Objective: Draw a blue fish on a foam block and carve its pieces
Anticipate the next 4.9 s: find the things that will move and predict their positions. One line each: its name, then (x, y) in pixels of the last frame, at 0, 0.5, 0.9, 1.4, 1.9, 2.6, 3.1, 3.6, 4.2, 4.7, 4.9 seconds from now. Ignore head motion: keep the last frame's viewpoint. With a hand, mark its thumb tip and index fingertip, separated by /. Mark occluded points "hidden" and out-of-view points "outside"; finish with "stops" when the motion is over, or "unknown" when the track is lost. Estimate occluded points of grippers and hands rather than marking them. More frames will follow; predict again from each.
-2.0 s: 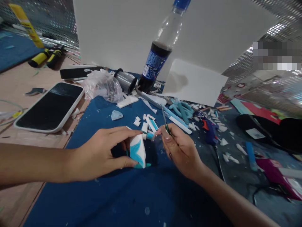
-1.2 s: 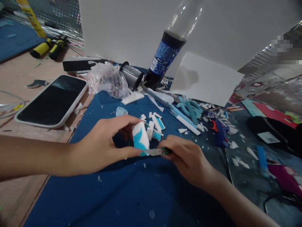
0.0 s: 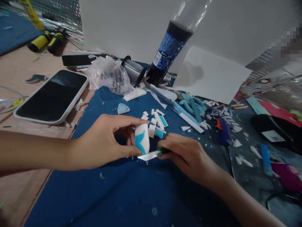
white foam piece with blue fish tail: (142, 139) (143, 141) (143, 143) (143, 141) (144, 146) (144, 149) (144, 149) (145, 151) (145, 156) (145, 159) (146, 162)
green-handled craft knife: (158, 153) (160, 155) (158, 157) (160, 154) (157, 157) (160, 157) (157, 158) (157, 158) (156, 161) (156, 163) (155, 166)
left hand: (146, 149)/(152, 127) (149, 153)/(159, 128) (150, 154)/(158, 132) (153, 150)/(154, 135) (153, 154)/(157, 136) (150, 156)/(152, 141) (150, 154)/(155, 140) (145, 148)/(154, 141) (142, 148)/(157, 147) (142, 149)/(158, 147) (142, 147)/(157, 150)
right hand: (158, 148)/(156, 152) (161, 153)/(158, 157) (156, 154)/(155, 160) (159, 155)/(156, 157) (159, 159)/(155, 160) (162, 157)/(156, 159) (159, 156)/(156, 159) (156, 156)/(156, 161) (155, 159)/(155, 162) (152, 160)/(152, 164) (151, 159)/(154, 165)

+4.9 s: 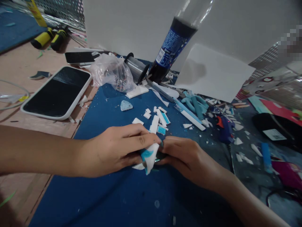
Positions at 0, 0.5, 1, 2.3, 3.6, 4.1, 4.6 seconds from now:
white foam piece with blue fish tail: (150, 156) (150, 157) (151, 158) (147, 137) (150, 155) (150, 160) (150, 165)
green-handled craft knife: (158, 161) (158, 160) (161, 161) (168, 152) (165, 150) (164, 154) (163, 158)
left hand: (145, 143)/(160, 146) (142, 142)/(159, 146) (145, 146)/(161, 148) (150, 138)/(153, 127) (158, 168)/(162, 151) (159, 179)/(171, 154) (160, 183)/(164, 162)
right hand: (154, 154)/(157, 161) (154, 154)/(155, 159) (157, 154)/(154, 161) (176, 149)/(168, 153) (165, 150)/(168, 172) (164, 157)/(167, 178) (164, 161)/(165, 181)

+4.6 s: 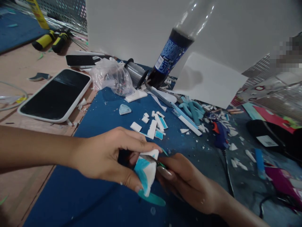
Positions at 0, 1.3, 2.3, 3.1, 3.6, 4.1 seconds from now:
white foam piece with blue fish tail: (146, 170) hidden (147, 175) (146, 177) (146, 174) (148, 181)
green-handled craft knife: (159, 164) (162, 163) (160, 172) (159, 175) (160, 172) (159, 181)
right hand: (160, 167)/(161, 187) (161, 168)/(165, 184) (157, 179)/(166, 192) (157, 184)/(166, 195) (158, 181)/(165, 194) (148, 186)/(163, 196)

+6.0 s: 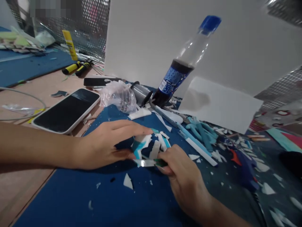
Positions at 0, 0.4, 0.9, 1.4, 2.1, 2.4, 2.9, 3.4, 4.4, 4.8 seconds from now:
white foam piece with blue fish tail: (142, 146) (141, 150) (141, 153) (142, 153) (141, 152) (141, 152) (142, 152) (142, 153) (142, 148) (141, 149)
green-handled craft knife: (157, 163) (154, 163) (152, 164) (151, 164) (152, 162) (151, 162) (152, 160) (149, 160) (158, 154) (158, 157)
left hand: (139, 148)/(154, 134) (140, 148)/(159, 142) (138, 146)/(158, 146) (136, 145)/(163, 146) (134, 142)/(158, 146) (134, 140)/(157, 146) (133, 140)/(150, 142) (137, 144)/(155, 147) (146, 152)/(155, 135) (145, 158)/(154, 134)
right hand: (162, 158)/(156, 168) (158, 153)/(156, 171) (157, 152)/(157, 173) (156, 152)/(156, 172) (155, 152)/(155, 170) (154, 152)/(151, 166) (157, 150)/(154, 165) (154, 149)/(148, 159) (163, 150)/(154, 159) (163, 151)/(159, 167)

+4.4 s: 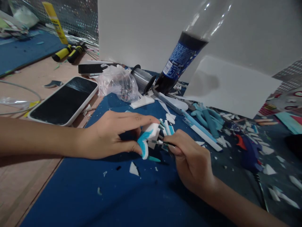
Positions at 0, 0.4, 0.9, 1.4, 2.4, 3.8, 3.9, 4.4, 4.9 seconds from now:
white foam piece with blue fish tail: (147, 138) (146, 139) (144, 134) (144, 139) (145, 144) (146, 151) stops
green-handled craft knife: (163, 143) (163, 146) (179, 137) (162, 151) (165, 148) (160, 146) (161, 145) stops
left hand: (152, 142)/(160, 124) (151, 148)/(160, 124) (148, 139)/(155, 121) (142, 141)/(154, 129) (160, 167)/(148, 133) (155, 159)/(141, 142) stops
right hand: (169, 139)/(159, 148) (169, 140)/(164, 155) (162, 140)/(167, 142) (152, 153)/(143, 154) (166, 148)/(160, 151) (162, 140)/(159, 155) (163, 140)/(160, 153) (162, 138)/(159, 151) (163, 136)/(157, 147)

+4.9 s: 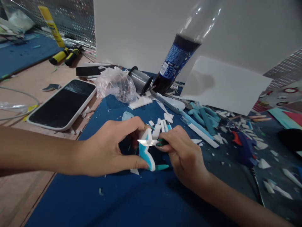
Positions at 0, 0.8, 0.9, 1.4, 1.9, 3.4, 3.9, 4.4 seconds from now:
green-handled craft knife: (159, 143) (159, 145) (159, 145) (160, 145) (158, 149) (171, 131) (174, 141) (176, 141)
left hand: (153, 157)/(138, 142) (155, 157)/(144, 148) (155, 158)/(149, 145) (154, 159)/(153, 138) (147, 152)/(153, 140) (147, 150)/(153, 132) (141, 149)/(161, 132) (137, 150)/(154, 130)
right hand: (162, 135)/(156, 146) (168, 136)/(160, 149) (168, 136)/(160, 150) (167, 136)/(159, 149) (162, 138)/(158, 154) (172, 131)/(163, 135) (157, 141)/(162, 149) (157, 138)/(158, 139)

